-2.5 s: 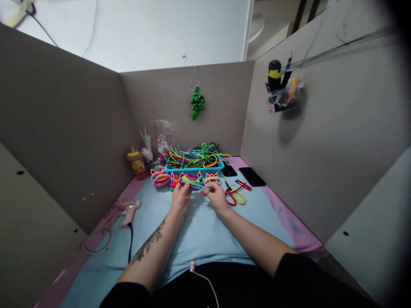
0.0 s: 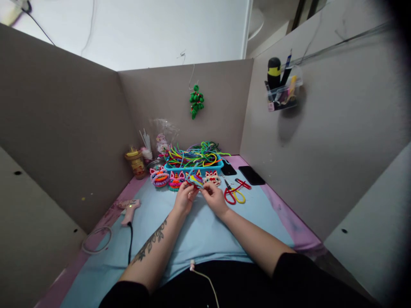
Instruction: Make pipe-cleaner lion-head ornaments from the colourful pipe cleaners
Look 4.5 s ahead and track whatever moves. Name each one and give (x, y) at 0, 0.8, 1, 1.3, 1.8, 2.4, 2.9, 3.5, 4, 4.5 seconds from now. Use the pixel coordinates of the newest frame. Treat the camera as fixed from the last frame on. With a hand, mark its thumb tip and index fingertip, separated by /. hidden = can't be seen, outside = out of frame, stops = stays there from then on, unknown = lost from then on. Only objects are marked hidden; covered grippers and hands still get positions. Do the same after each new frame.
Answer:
right hand: (202, 190)/(202, 191) (201, 190)/(201, 188) (201, 189)/(202, 186) (202, 188)/(201, 189) (200, 188)/(201, 185) (202, 188)/(201, 187) (202, 189)/(199, 187) (202, 187)/(199, 188) (202, 188)/(200, 189) (202, 188)/(201, 183)

